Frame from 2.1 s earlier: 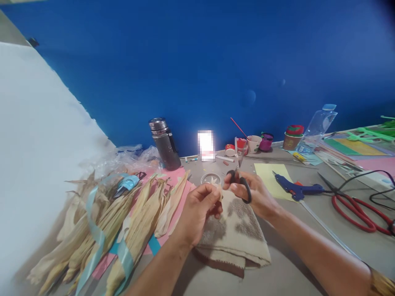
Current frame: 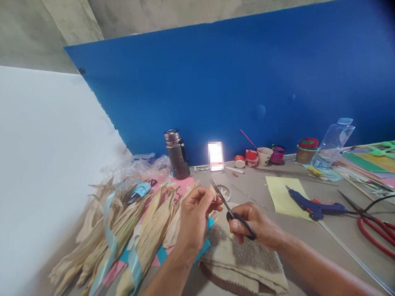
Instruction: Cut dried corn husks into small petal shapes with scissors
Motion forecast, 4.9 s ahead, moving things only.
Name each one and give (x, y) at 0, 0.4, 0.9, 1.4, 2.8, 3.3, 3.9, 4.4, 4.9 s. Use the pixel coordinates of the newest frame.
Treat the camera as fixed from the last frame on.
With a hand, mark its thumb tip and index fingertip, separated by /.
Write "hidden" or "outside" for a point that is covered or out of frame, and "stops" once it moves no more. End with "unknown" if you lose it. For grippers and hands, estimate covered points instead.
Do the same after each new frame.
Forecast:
black-handled scissors: (230, 212) (233, 203) (245, 188) (241, 191) (241, 196) (239, 195) (249, 186) (245, 193) (243, 194)
small corn husk petal: (214, 191) (217, 192) hidden hidden (234, 213) (233, 212) (235, 204) (238, 209) (240, 218)
left hand: (215, 192)/(214, 201) (219, 194)/(218, 203) (236, 230)/(233, 229) (229, 229)/(231, 236) (241, 216)/(232, 221) (245, 218)/(234, 221) (240, 214)/(235, 214) (242, 214)/(245, 220) (230, 213)/(233, 220)
right hand: (229, 224)/(240, 239) (229, 213)/(240, 230) (236, 191)/(246, 201) (236, 195)/(245, 203) (236, 212)/(235, 206) (236, 213)/(235, 207) (239, 198)/(239, 193) (237, 209)/(237, 202) (238, 209)/(237, 201)

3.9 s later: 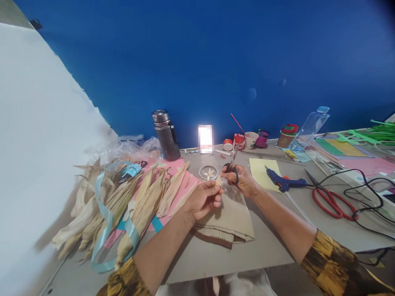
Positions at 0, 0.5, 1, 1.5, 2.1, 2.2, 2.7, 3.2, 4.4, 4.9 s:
black-handled scissors: (233, 166) (229, 172) (227, 173) (222, 179) (226, 173) (227, 173) (225, 175) (224, 175) (223, 175) (227, 171)
long corn husk strip: hidden hidden hidden (184, 209) (217, 204) (217, 204) (216, 203) (214, 204) (214, 199) (215, 197)
small corn husk petal: (219, 181) (221, 185) (223, 191) stops
left hand: (223, 188)/(219, 189) (224, 188)/(227, 193) (214, 188)/(217, 194) (183, 202)/(182, 203) (218, 200)/(217, 203) (217, 200)/(216, 204) (217, 198)/(214, 201) (215, 199)/(212, 201) (217, 194)/(212, 199) (218, 194)/(214, 197)
right hand: (223, 176)/(223, 172) (221, 185)/(221, 180) (222, 185)/(221, 179) (222, 188)/(221, 186) (226, 182)/(226, 181) (225, 182)/(225, 182) (225, 184)/(225, 183) (225, 184)/(225, 183) (225, 185)/(224, 184) (221, 183)/(223, 180)

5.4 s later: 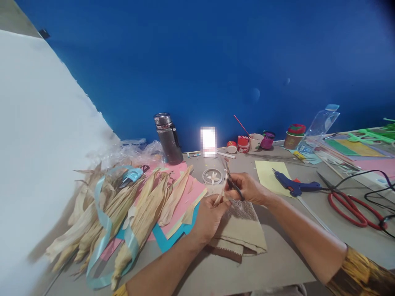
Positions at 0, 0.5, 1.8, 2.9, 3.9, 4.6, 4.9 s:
black-handled scissors: (231, 180) (238, 169) (233, 175) (229, 181) (230, 202) (222, 180) (241, 187)
long corn husk strip: (221, 194) (221, 193) (218, 188) (212, 191) (215, 198) (207, 186) (209, 192)
left hand: (232, 202)/(221, 211) (230, 200)/(227, 211) (217, 186)/(229, 199) (217, 193)/(213, 198) (224, 204)/(225, 205) (212, 186)/(211, 185) (216, 189)/(212, 195)
right hand: (227, 196)/(228, 191) (233, 181)/(235, 177) (223, 186)/(227, 182) (228, 195)/(226, 189) (227, 224)/(229, 215) (225, 191)/(220, 188) (249, 194)/(252, 196)

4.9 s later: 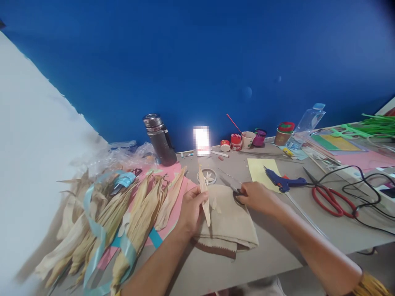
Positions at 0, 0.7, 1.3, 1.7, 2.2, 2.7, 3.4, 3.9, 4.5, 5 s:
black-handled scissors: (235, 190) (235, 195) (236, 202) (236, 202) (236, 202) (236, 202) (236, 202) hidden hidden hidden
long corn husk strip: (204, 196) (213, 206) (210, 219) (215, 215) (211, 215) (200, 200) (203, 204) (206, 216) (209, 204) (208, 203)
left hand: (211, 193)/(208, 199) (209, 188)/(205, 197) (203, 184)/(201, 199) (213, 191)/(211, 205) (209, 190)/(213, 203) (199, 184)/(198, 199) (205, 194)/(200, 199) (212, 202)/(214, 203) (214, 197)/(211, 204) (211, 197)/(208, 204)
right hand: (242, 193)/(245, 196) (210, 189)/(213, 196) (207, 201)/(211, 207) (211, 186)/(218, 197) (210, 185)/(215, 200) (220, 176)/(218, 182) (214, 191)/(215, 188) (212, 189)/(216, 187) (214, 181)/(219, 192) (215, 185)/(215, 192)

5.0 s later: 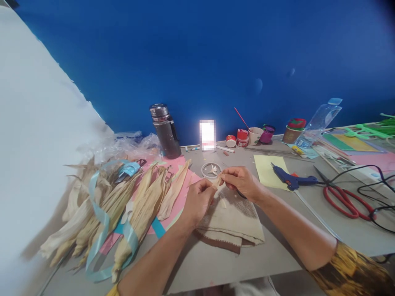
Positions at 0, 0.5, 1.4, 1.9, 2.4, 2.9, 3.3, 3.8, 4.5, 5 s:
black-handled scissors: hidden hidden hidden (237, 186) (238, 184) (217, 168) (219, 167) (227, 164) (233, 160) (209, 189)
long corn husk strip: (213, 194) (214, 189) (209, 207) (205, 199) (203, 196) (205, 197) (208, 199) (210, 204) (215, 194) (198, 182)
left hand: (216, 188)/(212, 196) (216, 188)/(212, 197) (215, 189)/(213, 193) (209, 184)/(207, 189) (206, 181)/(204, 186) (209, 182)/(207, 189) (211, 183)/(209, 191) (215, 184)/(213, 191) (216, 188)/(212, 192) (200, 177)/(196, 186)
right hand: (221, 176)/(220, 184) (219, 183)/(218, 183) (217, 184)/(216, 180) (242, 192)/(244, 191) (244, 190)/(247, 190) (210, 182)/(213, 177) (211, 181)/(214, 176) (216, 179)/(220, 174) (221, 171)/(224, 169) (204, 196)/(214, 203)

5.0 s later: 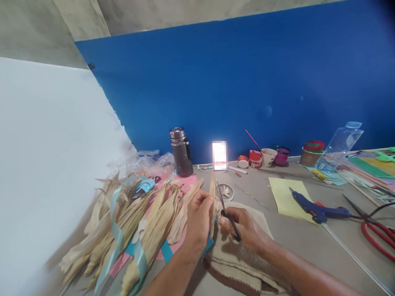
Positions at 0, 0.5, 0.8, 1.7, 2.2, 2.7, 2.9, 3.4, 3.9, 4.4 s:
black-handled scissors: (225, 213) (225, 214) (224, 215) (226, 214) (226, 215) (229, 216) (229, 216) (235, 210) (239, 203) (237, 208)
long corn husk strip: (212, 204) (213, 201) (214, 202) (215, 210) (210, 214) (206, 218) (202, 220) (220, 219) (228, 214) (228, 221)
left hand: (214, 199)/(210, 207) (214, 199)/(212, 208) (215, 199)/(211, 209) (216, 198)/(211, 208) (213, 201)/(209, 211) (210, 203)/(205, 211) (206, 203)/(203, 212) (221, 203)/(217, 211) (228, 202)/(227, 210) (226, 202)/(223, 207)
right hand: (218, 220)/(228, 229) (217, 223)/(225, 236) (216, 222)/(225, 236) (216, 223)/(231, 238) (219, 223)/(232, 240) (221, 226)/(238, 241) (226, 227)/(233, 243) (225, 223)/(226, 220) (226, 215)/(231, 212) (227, 219)/(233, 218)

